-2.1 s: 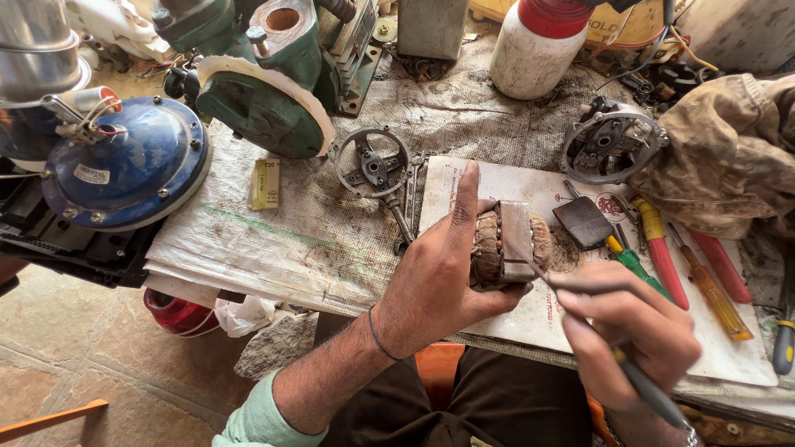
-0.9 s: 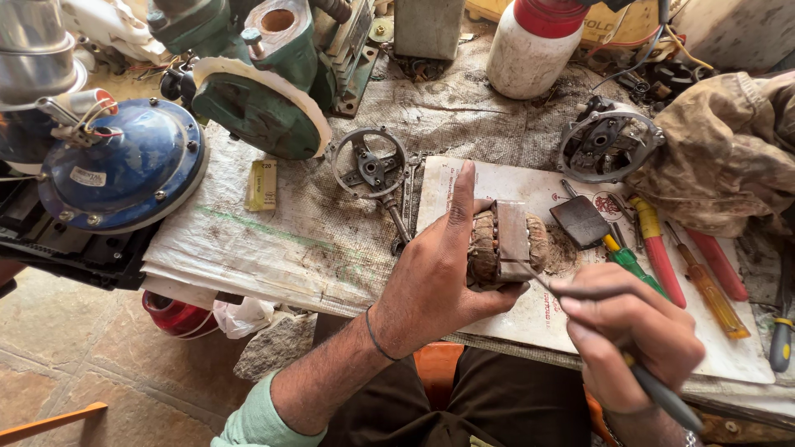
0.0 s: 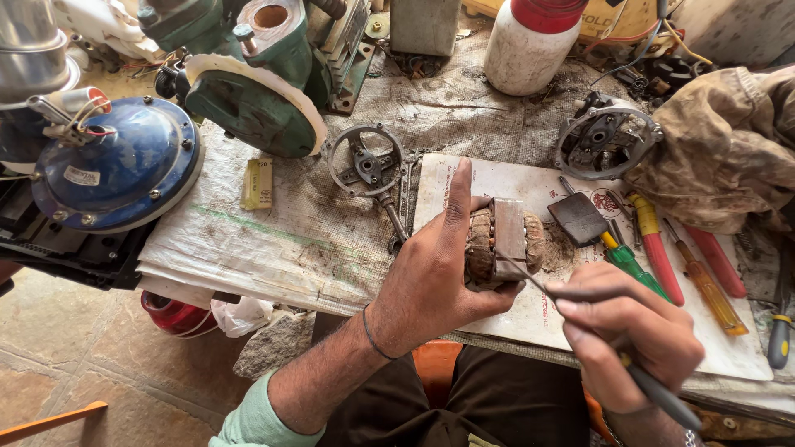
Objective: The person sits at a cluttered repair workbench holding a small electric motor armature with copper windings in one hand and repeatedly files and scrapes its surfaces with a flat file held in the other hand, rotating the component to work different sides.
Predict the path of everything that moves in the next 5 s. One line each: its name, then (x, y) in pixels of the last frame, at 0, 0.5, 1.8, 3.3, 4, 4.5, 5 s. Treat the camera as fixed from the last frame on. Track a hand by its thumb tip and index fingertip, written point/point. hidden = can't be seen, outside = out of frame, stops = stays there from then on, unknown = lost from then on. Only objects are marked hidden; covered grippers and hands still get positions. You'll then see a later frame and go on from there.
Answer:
flat file with gray and yellow handle: (602, 343) (603, 341) (597, 324) (622, 336) (603, 315) (611, 329) (620, 317)
left hand: (512, 295)/(455, 157) (512, 295)/(454, 156) (510, 297)/(451, 158) (524, 292)/(470, 166) (521, 290)/(471, 170) (517, 293)/(471, 167) (510, 291)/(473, 164)
right hand: (575, 313)/(574, 302) (572, 312)/(573, 303) (578, 299)/(575, 291) (560, 287)/(571, 280) (565, 283)/(570, 276) stops

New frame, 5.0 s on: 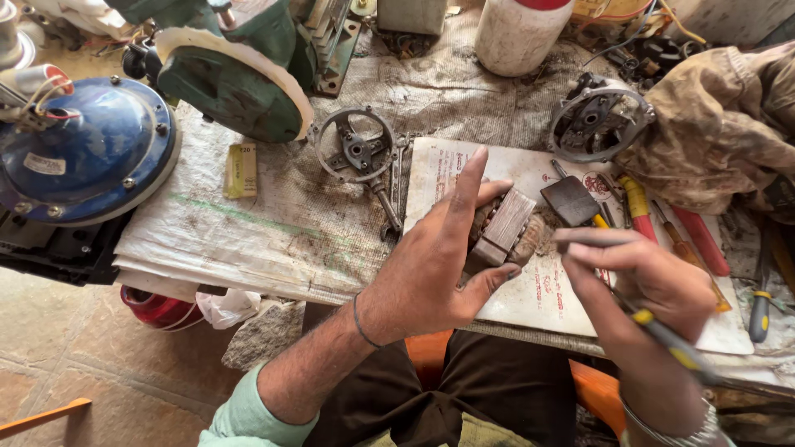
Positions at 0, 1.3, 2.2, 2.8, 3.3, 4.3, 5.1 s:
flat file with gray and yellow handle: (624, 302) (603, 312) (605, 296) (604, 305) (607, 322) (622, 323) (632, 321)
left hand: (512, 279)/(476, 146) (501, 276)/(477, 143) (497, 279)/(478, 154) (499, 278)/(481, 152) (500, 279)/(486, 153) (507, 276)/(493, 152) (507, 277)/(496, 154)
right hand: (567, 267)/(574, 261) (554, 293)/(555, 286) (559, 267)/(566, 257) (564, 271)/(575, 261) (555, 285)/(564, 278) (569, 291)/(576, 285) (573, 286)/(578, 281)

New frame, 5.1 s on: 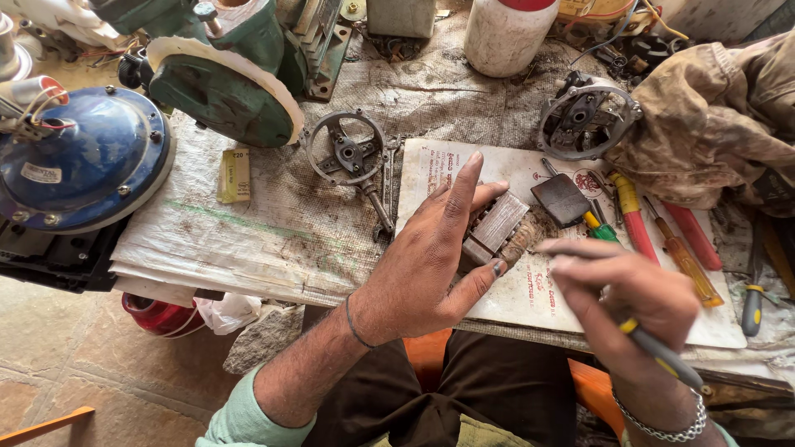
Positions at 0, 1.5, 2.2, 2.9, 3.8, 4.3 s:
small motor armature with copper windings: (498, 230) (508, 226) (512, 225) (502, 227) (488, 228) (477, 227)
flat file with gray and yellow handle: (611, 313) (615, 312) (617, 313) (602, 320) (577, 309) (541, 314)
left hand: (489, 273)/(472, 151) (504, 269)/(483, 149) (502, 271)/(488, 148) (481, 273)/(481, 151) (479, 262)/(439, 136) (467, 266)/(427, 133)
right hand: (554, 280)/(558, 275) (559, 281)/(563, 272) (572, 273)/(575, 268) (556, 285)/(562, 278) (534, 288)/(538, 270) (513, 290)/(517, 271)

